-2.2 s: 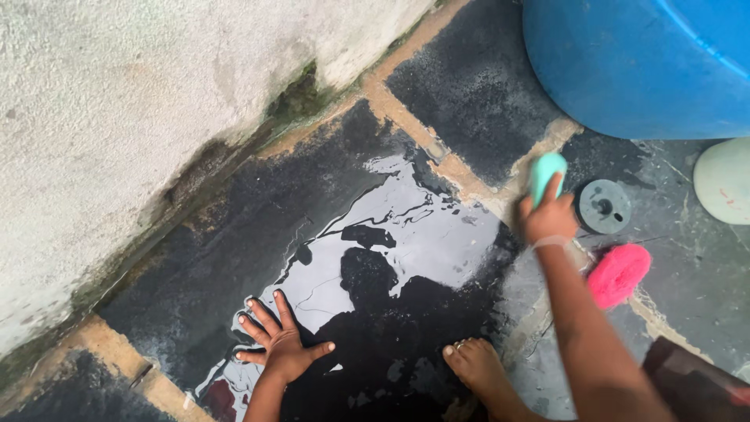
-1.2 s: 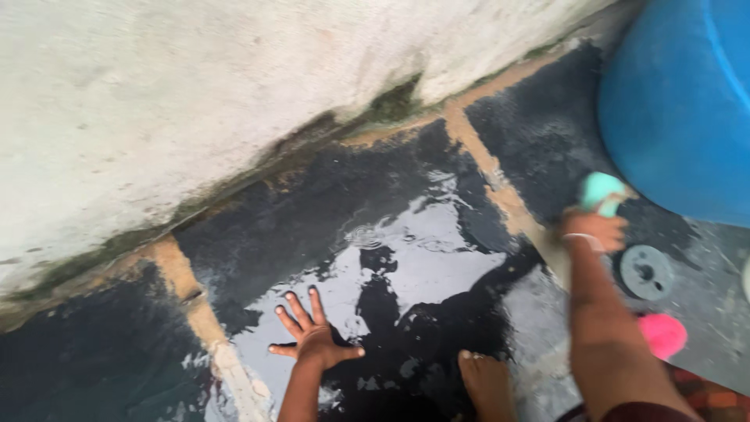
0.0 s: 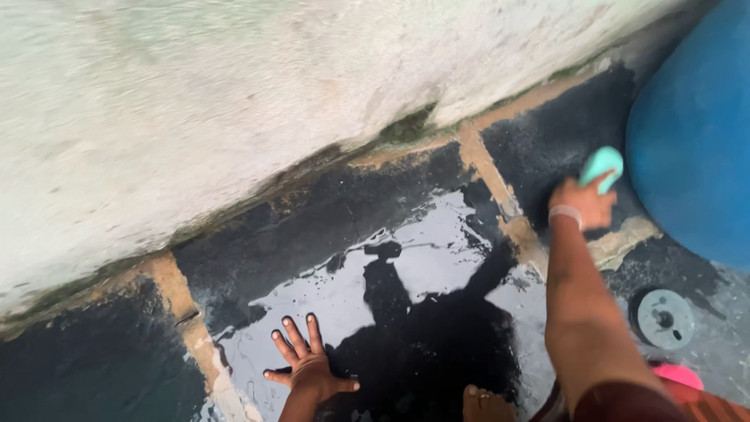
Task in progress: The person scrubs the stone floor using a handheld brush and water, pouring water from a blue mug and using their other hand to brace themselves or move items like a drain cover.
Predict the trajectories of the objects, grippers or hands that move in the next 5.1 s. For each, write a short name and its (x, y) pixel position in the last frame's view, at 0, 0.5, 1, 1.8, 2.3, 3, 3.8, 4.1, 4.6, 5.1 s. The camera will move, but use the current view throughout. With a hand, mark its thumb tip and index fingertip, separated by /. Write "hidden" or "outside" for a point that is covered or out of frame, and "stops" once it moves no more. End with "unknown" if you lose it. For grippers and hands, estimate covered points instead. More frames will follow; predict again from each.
mint green scrub brush: (601, 171) (461, 141) (471, 234) (325, 312) (479, 236) (559, 225) (264, 234) (466, 183) (185, 281) (477, 216)
left hand: (360, 390)/(308, 318) (361, 387)/(308, 319) (321, 383)/(270, 337) (302, 419)/(220, 385) (297, 421)/(214, 385) (296, 421)/(214, 387) outside/(221, 384) (301, 420)/(217, 386) (303, 420)/(219, 382) (301, 419)/(214, 387)
right hand: (571, 181)/(616, 171) (442, 171)/(472, 138) (459, 261)/(480, 258) (342, 341)/(331, 304) (457, 261)/(495, 256) (531, 240)/(581, 218) (274, 268)/(281, 220) (437, 203)/(470, 172) (207, 308)/(199, 260) (461, 238)/(493, 207)

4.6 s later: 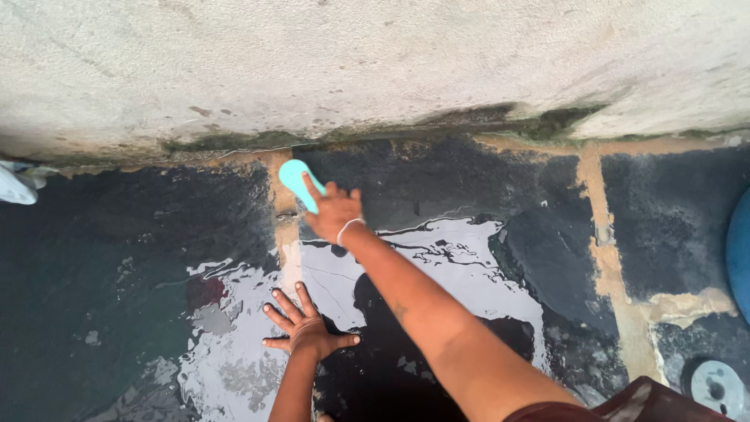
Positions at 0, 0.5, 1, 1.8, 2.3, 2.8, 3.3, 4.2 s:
mint green scrub brush: (301, 184) (570, 217) (338, 267) (331, 312) (566, 234) (346, 250) (489, 207) (523, 177)
right hand: (312, 214)/(317, 171) (545, 234)/(588, 213) (348, 302)/(347, 259) (351, 342)/(353, 312) (536, 249)/(577, 228) (357, 276)/(367, 250) (463, 233)/(502, 227) (495, 194)/(533, 188)

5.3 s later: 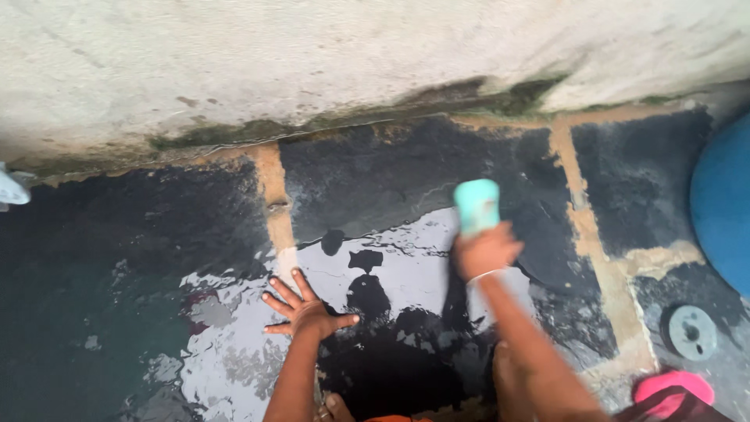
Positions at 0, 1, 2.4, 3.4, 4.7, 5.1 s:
mint green scrub brush: (477, 207) (410, 248) (590, 206) (595, 200) (597, 139) (472, 135)
right hand: (464, 235)/(489, 234) (409, 278)/(417, 258) (568, 215)/(608, 199) (580, 215)/(617, 192) (579, 159)/(614, 127) (454, 169)/(480, 157)

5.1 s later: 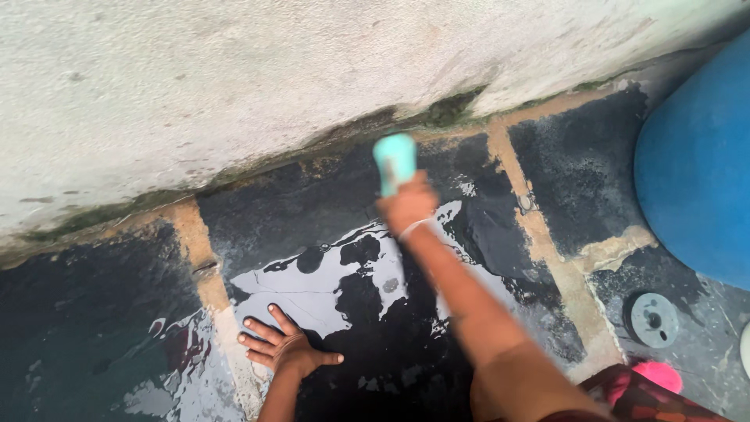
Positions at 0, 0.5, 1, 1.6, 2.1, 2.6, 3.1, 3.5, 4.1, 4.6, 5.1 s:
mint green scrub brush: (396, 163) (424, 159) (353, 270) (587, 247) (317, 299) (614, 230) (548, 99) (282, 257) (486, 256) (349, 327) (390, 304)
left hand: (341, 359)/(265, 309) (342, 358)/(266, 308) (339, 365)/(264, 311) (337, 364)/(259, 315) (334, 365)/(256, 317) (333, 363)/(255, 319) (344, 358)/(264, 315) (334, 367)/(256, 316) outside outside outside
right hand: (384, 200)/(408, 184) (412, 192)/(436, 181) (350, 314)/(365, 290) (552, 261)/(590, 243) (337, 328)/(331, 291) (585, 233)/(623, 230) (523, 123)/(555, 96) (291, 295)/(287, 260) (464, 276)/(492, 247) (357, 350)/(358, 306) (385, 330)/(402, 297)

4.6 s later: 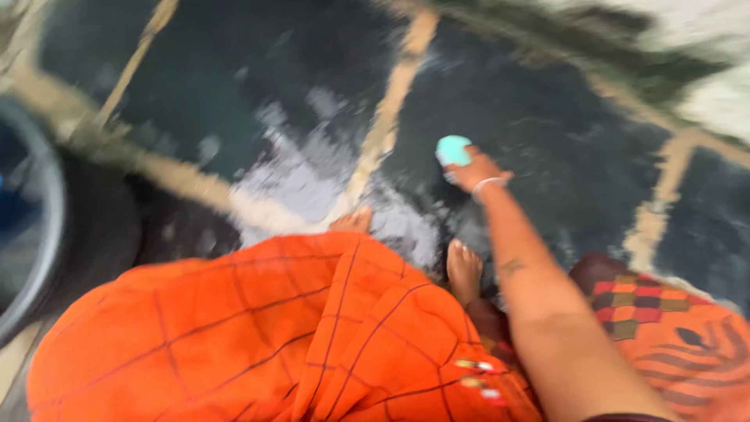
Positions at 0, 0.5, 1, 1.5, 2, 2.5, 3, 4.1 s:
mint green scrub brush: (455, 154) (491, 168) (465, 153) (407, 152) (522, 163) (416, 124) (476, 88) (383, 33)
left hand: (357, 243)/(351, 241) (296, 259)/(304, 266) (297, 252)/(302, 257) (316, 236)/(314, 226) (298, 205)/(293, 167) (319, 203)/(285, 149) (320, 208)/(282, 155) (323, 208)/(286, 155)
right hand: (450, 168)/(470, 148) (474, 182)/(502, 173) (444, 174)/(471, 164) (405, 182)/(421, 160) (502, 176)/(531, 178) (412, 153)/(430, 124) (451, 107)/(492, 91) (379, 58)/(395, 31)

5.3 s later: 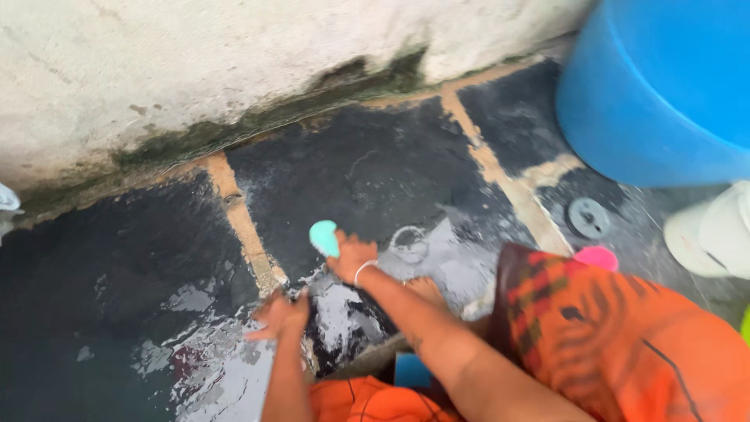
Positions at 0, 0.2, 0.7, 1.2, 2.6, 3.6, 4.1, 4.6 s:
mint green scrub brush: (326, 239) (352, 225) (333, 248) (297, 221) (503, 169) (448, 46) (508, 116) (560, 142)
round gray drain cover: (588, 218) (588, 218) (588, 218) (588, 218) (588, 218) (588, 218) (588, 218) (621, 218)
left hand: (308, 292)/(275, 289) (339, 234)/(325, 235) (346, 241)/(318, 246) (312, 232)/(280, 212) (496, 177)/(499, 165) (455, 65)/(449, 42) (502, 126)/(486, 119) (551, 146)/(547, 136)
right hand: (329, 261)/(338, 230) (356, 247)/(372, 210) (355, 285)/(359, 225) (485, 190)/(492, 177) (547, 167)/(559, 154) (549, 173)/(562, 159) (550, 176)/(564, 162) (564, 179)/(596, 170)

